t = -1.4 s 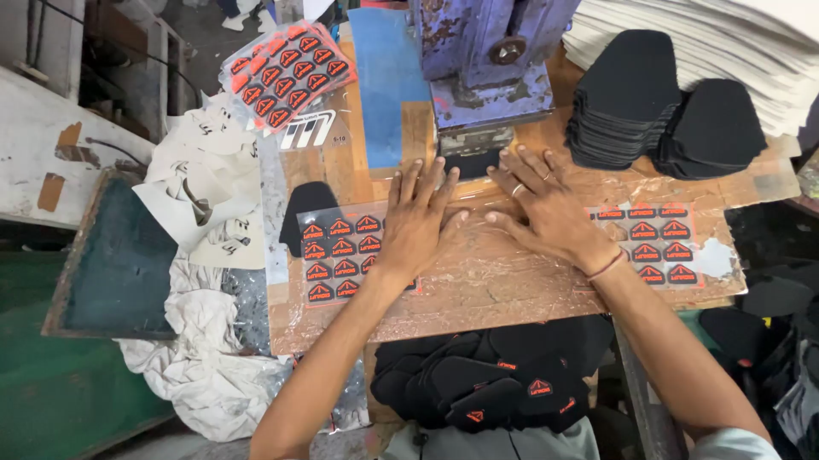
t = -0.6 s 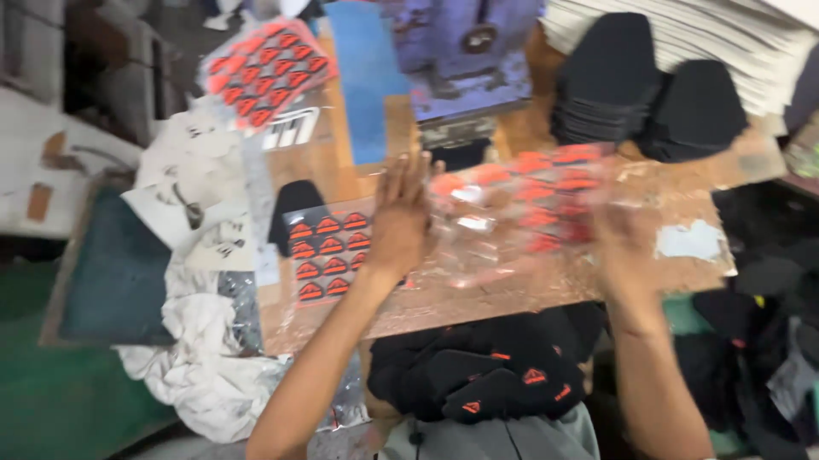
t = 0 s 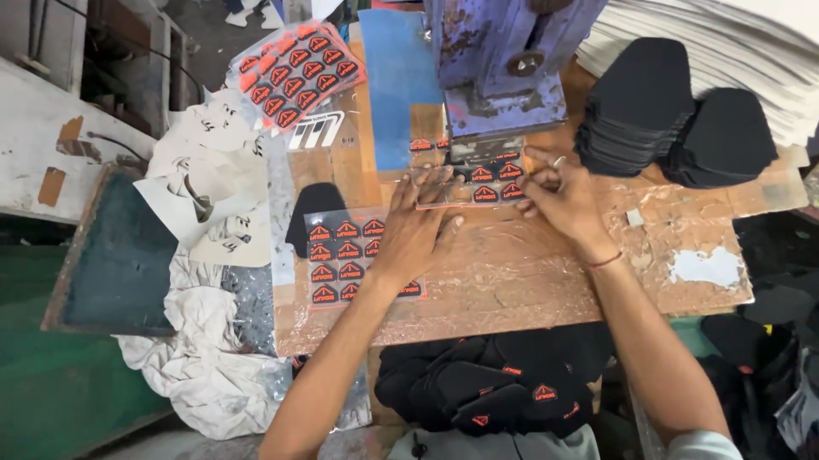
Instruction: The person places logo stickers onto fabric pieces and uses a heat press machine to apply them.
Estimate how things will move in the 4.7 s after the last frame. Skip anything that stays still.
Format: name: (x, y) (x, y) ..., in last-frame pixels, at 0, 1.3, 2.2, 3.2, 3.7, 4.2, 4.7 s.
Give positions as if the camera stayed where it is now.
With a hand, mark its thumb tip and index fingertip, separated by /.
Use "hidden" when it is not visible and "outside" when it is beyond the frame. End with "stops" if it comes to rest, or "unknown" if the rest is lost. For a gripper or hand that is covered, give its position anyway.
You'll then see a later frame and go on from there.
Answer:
clear sheet with a few red logo stickers: (467, 172) (469, 178) (469, 178) (470, 172) (440, 168) (344, 250) (335, 245)
clear sheet nearly full of red logo stickers: (362, 258) (325, 284) (499, 301) (624, 267) (641, 263) stops
black fabric piece: (317, 218) (265, 257) (431, 233) (480, 371) stops
black fabric piece: (484, 169) (484, 169) (484, 169) (464, 158) (419, 127) (336, 214) (337, 216)
black fabric piece: hidden hidden hidden hidden (635, 71) (489, 231) (478, 171)
left hand: (458, 218)/(454, 174) (292, 275)/(274, 260) (437, 252)/(402, 181) (471, 161)/(419, 83) (443, 166)/(411, 104) (344, 244)/(310, 192) (465, 215)/(455, 170)
right hand: (522, 181)/(526, 149) (563, 253)/(563, 231) (562, 286)/(558, 283) (665, 241)/(681, 230) (623, 128)/(641, 91) (500, 313)/(508, 266) (489, 223)/(496, 172)

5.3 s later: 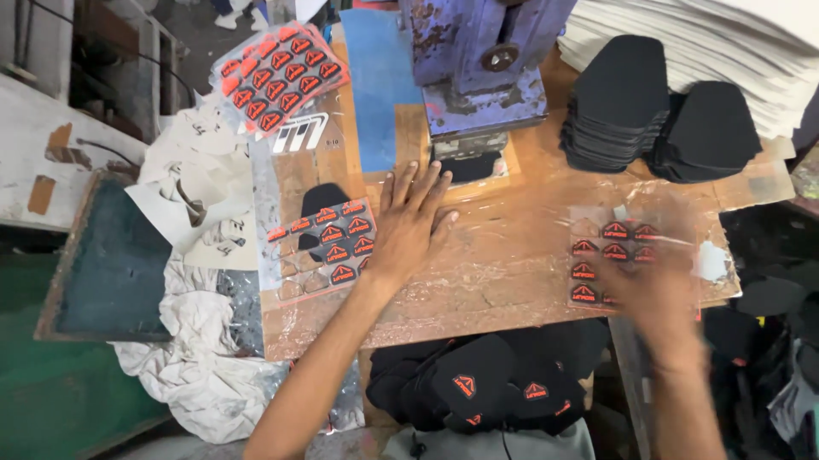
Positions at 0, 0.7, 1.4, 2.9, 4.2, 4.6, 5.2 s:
clear sheet with a few red logo stickers: (324, 247) (324, 247) (324, 247) (264, 300) (594, 234) (589, 240) (631, 251)
clear sheet nearly full of red logo stickers: (632, 261) (509, 172) (509, 163) (513, 161) (513, 161) (513, 161) (490, 174)
black fabric piece: (326, 217) (326, 217) (326, 217) (229, 276) (441, 221) (470, 375) (470, 375)
black fabric piece: (468, 166) (468, 166) (468, 166) (468, 166) (468, 166) (468, 166) (439, 153)
left hand: (454, 216)/(447, 174) (445, 211)/(445, 175) (463, 217)/(448, 175) (267, 289)/(241, 268) (432, 241)/(409, 182) (448, 291)/(409, 219) (453, 174)/(428, 123)
right hand: (588, 261)/(634, 227) (547, 189)/(545, 175) (548, 168)/(549, 156) (560, 246)/(571, 217) (653, 230)/(659, 228) (644, 231)/(655, 221) (611, 143)/(635, 88)

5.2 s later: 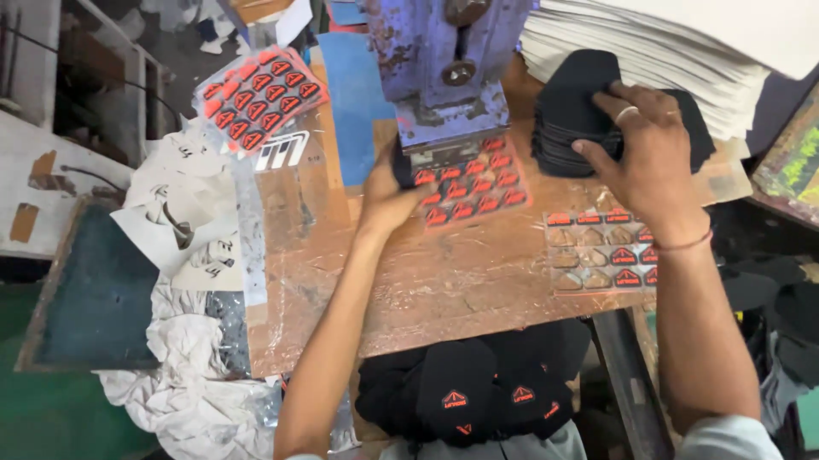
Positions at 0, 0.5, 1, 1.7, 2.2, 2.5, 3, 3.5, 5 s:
clear sheet with a few red logo stickers: (608, 252) (608, 252) (608, 252) (658, 259) (431, 229) (436, 159) (431, 167) (431, 166) (430, 158)
clear sheet nearly full of red logo stickers: (470, 181) (319, 257) (320, 256) (320, 256) (320, 256) (320, 256) (320, 256) (320, 256) (495, 263)
black fabric piece: (420, 164) (268, 242) (273, 248) (273, 248) (273, 248) (273, 248) (273, 248) (273, 248) (404, 228)
black fabric piece: (580, 89) (457, 234) (443, 175) stops
left hand: (434, 183)/(408, 135) (294, 253)/(250, 231) (441, 216)/(426, 172) (443, 225)/(433, 184) (429, 232)/(435, 182) (441, 225)/(434, 183) (442, 225)/(429, 182) (443, 227)/(429, 181) (417, 278)/(377, 188)
right hand: (581, 147)/(598, 95) (483, 308)/(482, 272) (465, 224)/(468, 172) (696, 270)/(713, 271) (486, 245)/(477, 229) (488, 166)/(493, 139) (487, 178)/(490, 148) (485, 177)/(491, 151) (546, 266)/(552, 278)

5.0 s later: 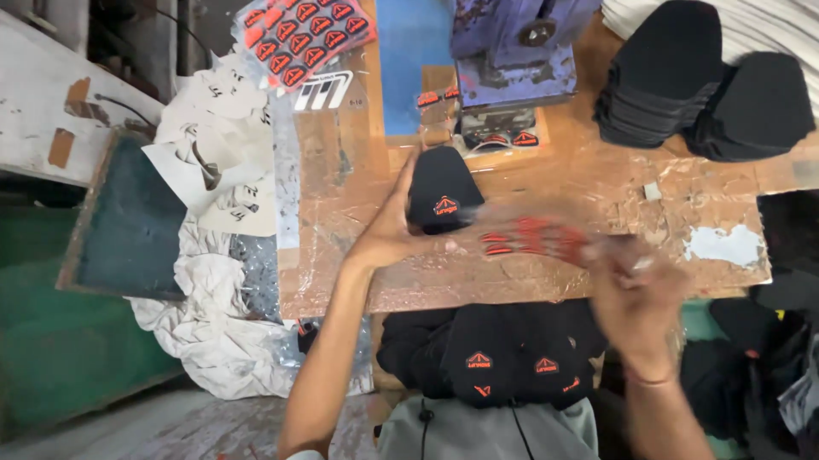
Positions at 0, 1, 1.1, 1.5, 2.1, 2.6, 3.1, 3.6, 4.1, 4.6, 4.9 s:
clear sheet with a few red logo stickers: (476, 121) (476, 121) (483, 114) (482, 122) (358, 202) (347, 197) stops
clear sheet nearly full of red logo stickers: (537, 239) (675, 230) (675, 230) (675, 230) (675, 230) (675, 230) (675, 230) (675, 230) (672, 241) (535, 117) (536, 115)
black fabric piece: (444, 192) (487, 348) stops
black fabric piece: (496, 135) (496, 135) (504, 126) (499, 134) (358, 184) stops
black fabric piece: hidden hidden hidden (672, 51) (527, 192) (493, 208) (491, 135) stops
left hand: (452, 245)/(420, 146) (477, 165)/(493, 142) (478, 163)/(497, 141) (471, 162)/(495, 136) (390, 257)/(374, 212) (472, 224)/(461, 176) (468, 126)/(455, 108) (476, 179)/(472, 135) (473, 186)/(470, 142) (473, 186)/(462, 145) (473, 184)/(473, 145)
right hand: (595, 248)/(599, 262) (733, 223)/(768, 211) (755, 202)/(812, 179) (663, 112)/(680, 89) (550, 230)/(566, 195) (532, 219)/(534, 201) (520, 129)/(541, 135) (522, 177)/(527, 149) (741, 254)/(756, 248) (572, 125)/(574, 113) (577, 122)/(578, 110)

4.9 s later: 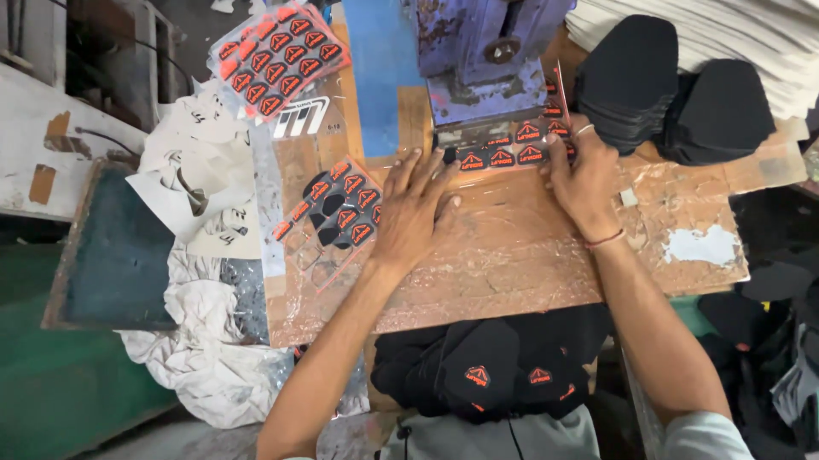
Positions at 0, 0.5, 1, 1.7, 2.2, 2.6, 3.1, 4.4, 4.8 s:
clear sheet with a few red logo stickers: (331, 221) (331, 221) (331, 221) (437, 241) (435, 240) (599, 234) (627, 205) (638, 235) (638, 235)
clear sheet nearly full of red logo stickers: (512, 130) (512, 131) (530, 126) (530, 126) (530, 126) (530, 126) (530, 126) (336, 216) (324, 227)
black fabric piece: (337, 208) (337, 208) (337, 208) (419, 229) (439, 200) (416, 199) (475, 373) stops
black fabric piece: (472, 156) (472, 156) (472, 156) (472, 156) (472, 156) (472, 156) (472, 156) (285, 225) (277, 237)
black fabric piece: hidden hidden hidden hidden hidden hidden hidden (483, 183) (464, 169)
left hand: (456, 201)/(453, 162) (457, 202)/(454, 159) (435, 208)/(414, 159) (448, 253)/(427, 207) (421, 257)/(402, 161) (435, 216)/(406, 157) (459, 256)/(428, 194) (370, 214)/(319, 171) (457, 204)/(441, 160)
right hand: (552, 134)/(552, 123) (551, 131)/(553, 116) (558, 160)/(570, 129) (470, 240)/(474, 227) (498, 273)/(488, 262) (621, 240)/(620, 225) (663, 219)/(675, 201) (493, 273)/(499, 213) (487, 204)/(491, 159)

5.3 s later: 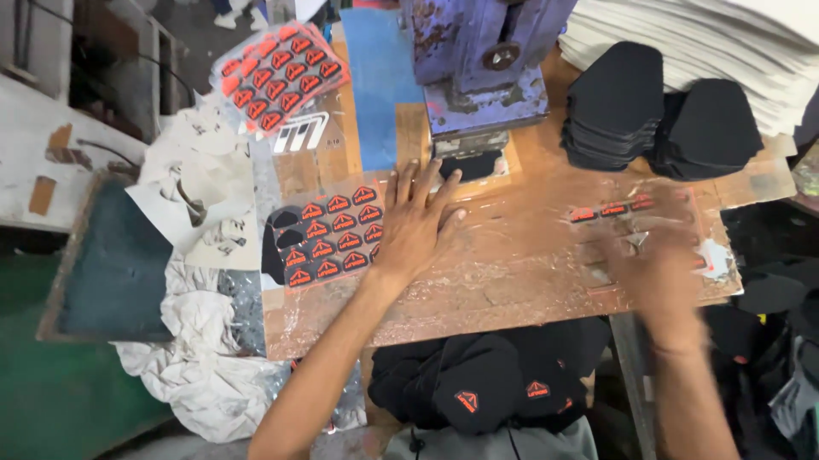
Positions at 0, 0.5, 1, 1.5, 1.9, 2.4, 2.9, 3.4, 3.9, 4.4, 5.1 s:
clear sheet with a few red logo stickers: (636, 243) (519, 230) (457, 139) (452, 139) stops
clear sheet nearly full of red logo stickers: (330, 234) (330, 234) (330, 234) (330, 234) (330, 234) (330, 234) (312, 287) (411, 368) (609, 223) (611, 240) (630, 242)
black fabric piece: (284, 243) (284, 243) (284, 243) (284, 243) (284, 243) (284, 243) (266, 293) (421, 219) (448, 276) (480, 392) (480, 392)
left hand: (462, 213)/(456, 172) (457, 217)/(456, 174) (463, 214)/(450, 173) (462, 215)/(446, 168) (462, 215)/(447, 167) (447, 226)/(429, 179) (298, 318)/(269, 297) (431, 234)/(406, 204) (447, 292)/(430, 236) (431, 207)/(384, 158) (458, 158)/(437, 117)
right hand: (599, 236)/(627, 222) (616, 236)/(600, 231) (513, 140)/(509, 140) (510, 144)/(513, 145) (512, 142)/(512, 149) (522, 157)/(519, 148) (509, 282)/(521, 226) (497, 286)/(495, 263) (638, 228)/(649, 218) (657, 230)/(666, 212) (612, 127)/(629, 94)

